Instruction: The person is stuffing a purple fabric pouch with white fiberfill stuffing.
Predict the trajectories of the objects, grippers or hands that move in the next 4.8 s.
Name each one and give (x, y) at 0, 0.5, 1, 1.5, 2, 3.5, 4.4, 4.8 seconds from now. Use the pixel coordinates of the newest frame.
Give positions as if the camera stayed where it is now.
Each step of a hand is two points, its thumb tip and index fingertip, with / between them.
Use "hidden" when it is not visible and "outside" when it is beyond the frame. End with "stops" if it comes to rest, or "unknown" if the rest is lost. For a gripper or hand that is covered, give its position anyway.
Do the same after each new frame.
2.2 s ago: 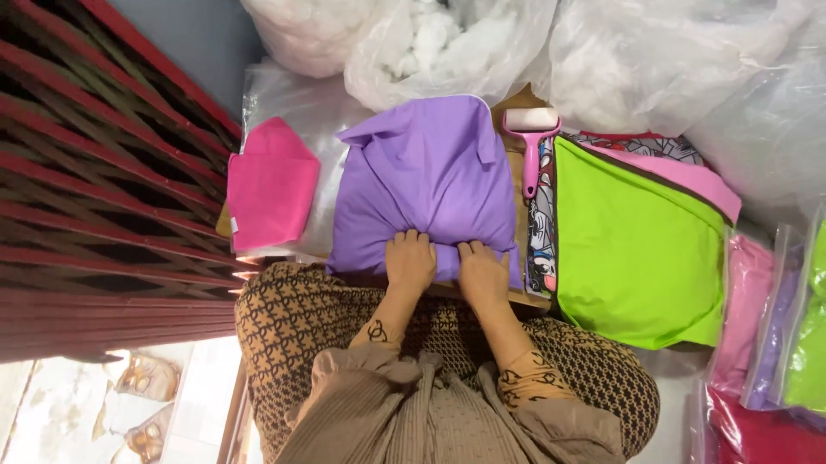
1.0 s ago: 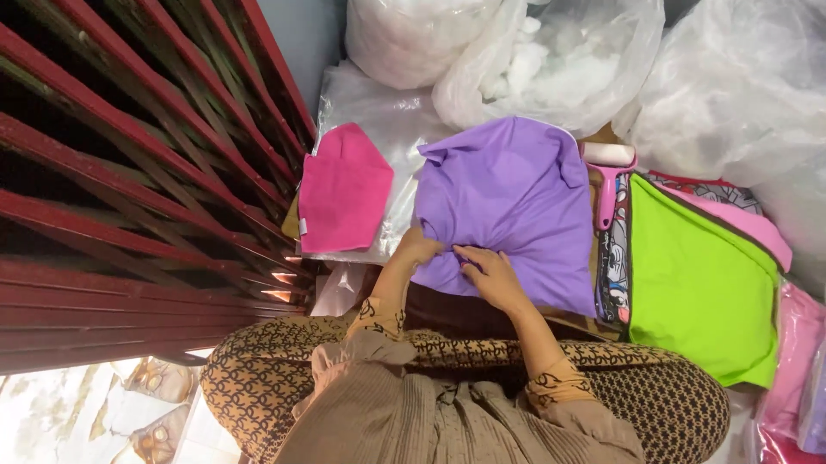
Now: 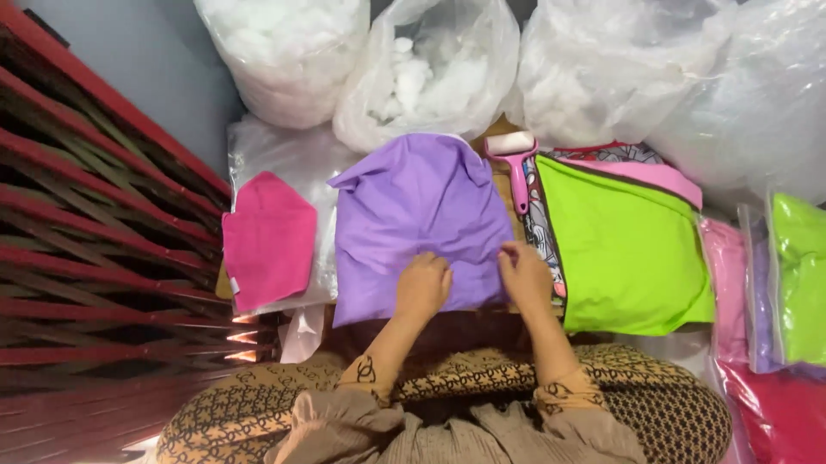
left hand: (448, 273)/(445, 270) (445, 283)/(452, 265) (470, 285)/(467, 277) (480, 287)/(468, 272) (385, 288)/(383, 285) (417, 251)/(406, 240) (345, 200)/(342, 202) (348, 190)/(339, 192)
right hand: (500, 255)/(503, 247) (482, 268)/(482, 253) (481, 295)/(478, 281) (490, 285)/(483, 276) (418, 283)/(415, 279) (433, 247)/(436, 233) (479, 180)/(481, 172) (479, 162)/(482, 162)

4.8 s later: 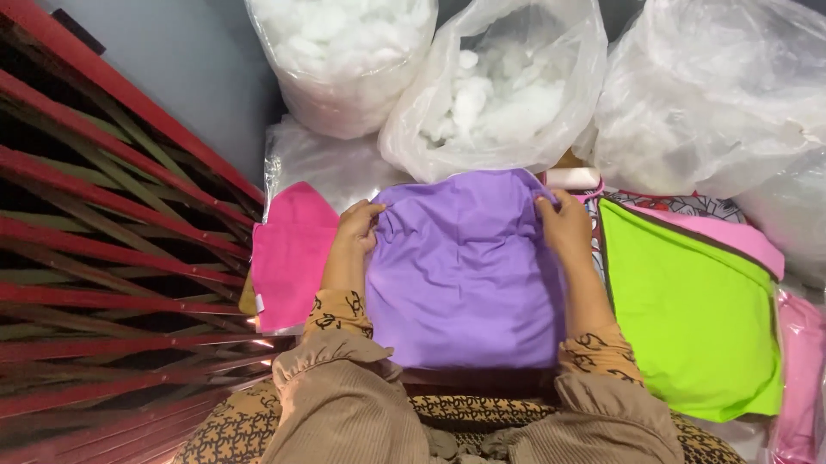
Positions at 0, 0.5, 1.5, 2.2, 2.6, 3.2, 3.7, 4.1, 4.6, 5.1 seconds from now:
purple fabric pouch: (465, 268) (549, 237) (527, 251) (519, 270) (490, 271) (537, 203) (496, 257) (475, 244) (485, 253) (472, 253)
left hand: (386, 206)/(377, 208) (278, 270)/(263, 251) (325, 258)/(334, 248) (302, 320)/(316, 319) (394, 247)/(384, 244) (284, 235)/(302, 224) (373, 275)/(374, 277) (422, 271)/(404, 262) (483, 245)/(481, 254) (468, 259)/(462, 257)
right hand: (538, 200)/(540, 199) outside (756, 231)/(755, 236) (766, 289)/(749, 279) (605, 234)/(601, 230) outside/(813, 199) (652, 234)/(646, 232) (557, 240)/(559, 246) (541, 239)/(570, 214) (510, 237)/(527, 215)

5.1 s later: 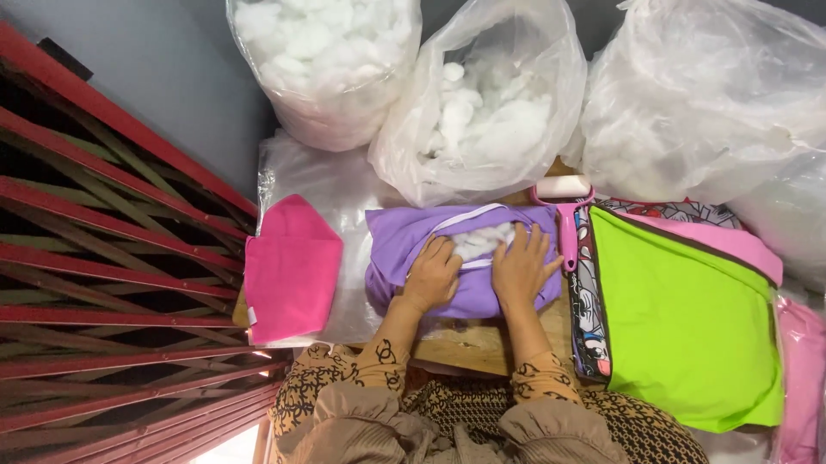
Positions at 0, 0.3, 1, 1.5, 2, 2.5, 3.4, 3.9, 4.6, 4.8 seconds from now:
purple fabric pouch: (465, 262) (472, 263) (462, 268) stops
left hand: (460, 269)/(454, 266) (457, 255)/(436, 235) (456, 259)/(428, 237) (455, 248)/(440, 220) (457, 244)/(448, 222) (452, 256)/(440, 232) (444, 260)/(444, 232) (452, 261)/(438, 222) (465, 259)/(461, 231) (461, 275)/(458, 244)
right hand: (503, 245)/(519, 223) (522, 259)/(530, 214) (476, 250)/(489, 219) (468, 242)/(483, 211) (475, 236)/(492, 212) (467, 251)/(461, 230) (470, 250)/(488, 222) (485, 240)/(505, 206) (469, 251)/(478, 223) (465, 264)/(472, 233)

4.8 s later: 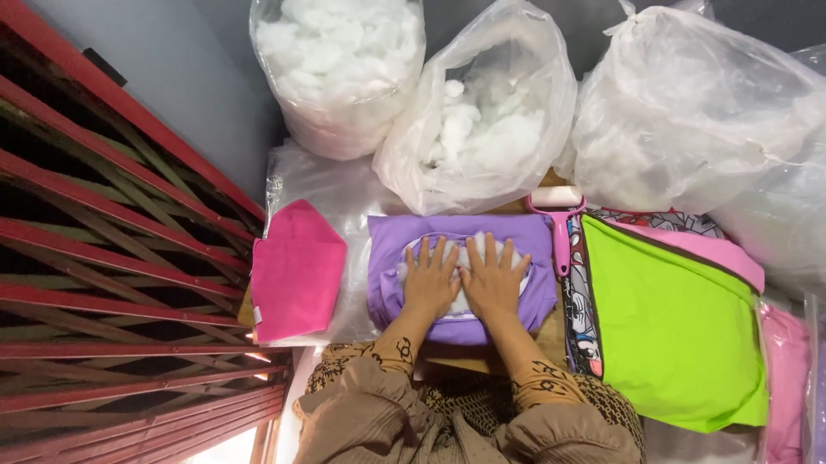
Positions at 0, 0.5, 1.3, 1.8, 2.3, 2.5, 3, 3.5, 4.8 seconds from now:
white fiberfill clump: hidden (511, 136) (524, 139) (458, 204) (472, 195) (493, 184) (546, 156) (466, 203) (479, 244)
left hand: (459, 280)/(456, 251) (473, 230)/(469, 200) (490, 133)/(468, 114) (457, 219)/(447, 209) (480, 228)/(484, 230) (475, 221)/(480, 223) (418, 212)/(406, 200) (455, 218)/(444, 194) (474, 245)/(468, 215)
right hand: (464, 269)/(470, 240) (481, 224)/(490, 183) (549, 140)/(550, 133) (482, 244)/(471, 242) (495, 217)/(510, 184) (524, 210)/(540, 190) (570, 174)/(588, 164) (491, 211)/(497, 188) (588, 229)/(569, 195)

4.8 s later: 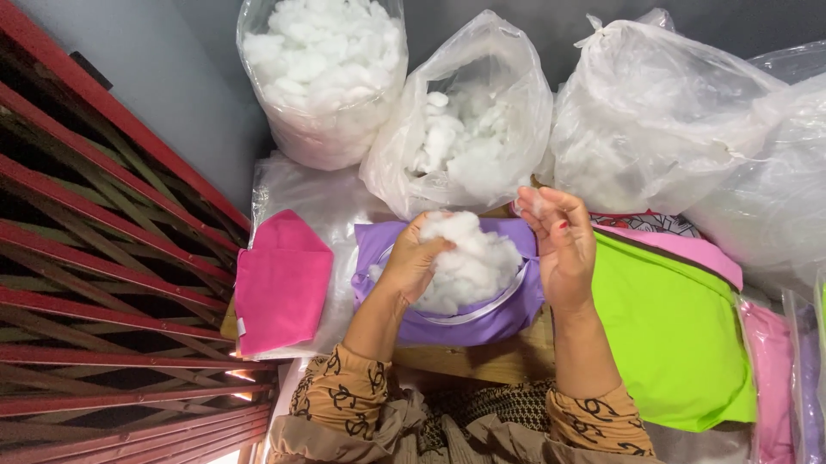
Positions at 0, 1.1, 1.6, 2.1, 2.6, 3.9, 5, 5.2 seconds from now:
white fiberfill clump: (462, 245) (431, 205) (447, 240) (454, 232) (437, 231) (462, 239) (445, 245) (453, 241)
left hand: (457, 245)/(451, 216) (421, 222)/(398, 176) (450, 253)/(445, 221) (430, 240)/(422, 215) (393, 215)/(393, 205) (431, 242)/(426, 230) (434, 240)/(437, 222) (437, 235)/(433, 225)
right hand: (564, 220)/(546, 191) (537, 244)/(489, 244) (452, 263)/(462, 212) (518, 222)/(521, 221) (510, 236)/(511, 223) (506, 231)/(513, 229) (445, 269)/(452, 253) (466, 249)/(475, 237)

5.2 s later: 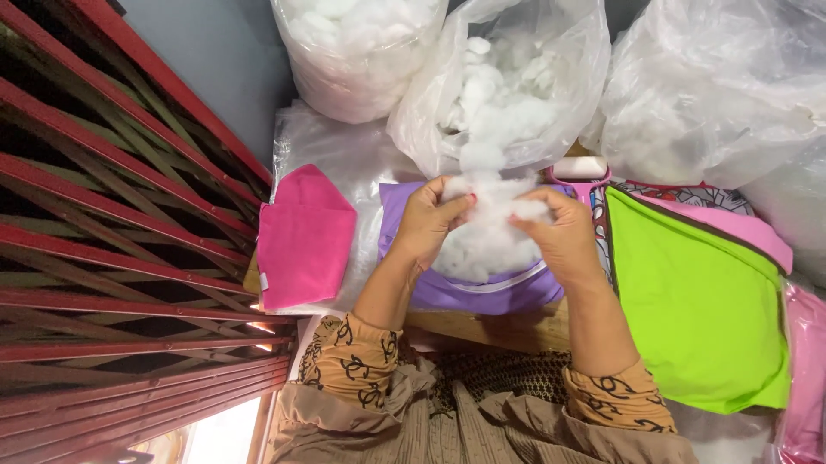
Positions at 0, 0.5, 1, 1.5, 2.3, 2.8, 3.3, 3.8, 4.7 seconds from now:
white fiberfill clump: (490, 206) (494, 206) (505, 205) (481, 224) hidden hidden hidden hidden hidden
white fiberfill clump: hidden hidden hidden (492, 125) (492, 125) (514, 125) (498, 173) (587, 141) (506, 201)
left hand: (473, 199)/(469, 188) (500, 223)/(487, 183) (448, 201)/(442, 190) (462, 270)/(467, 249) (477, 169)/(475, 157) (474, 144)/(486, 145) (474, 160)/(467, 154) (501, 156)/(473, 125) (478, 218)/(481, 203)
right hand: (504, 215)/(515, 202) (500, 212)/(504, 194) (558, 201)/(559, 191) (483, 247)/(472, 228) (476, 181)/(482, 148) (545, 155)/(546, 133) (575, 221)/(572, 210) (618, 173)/(635, 169) (550, 193)/(550, 188)

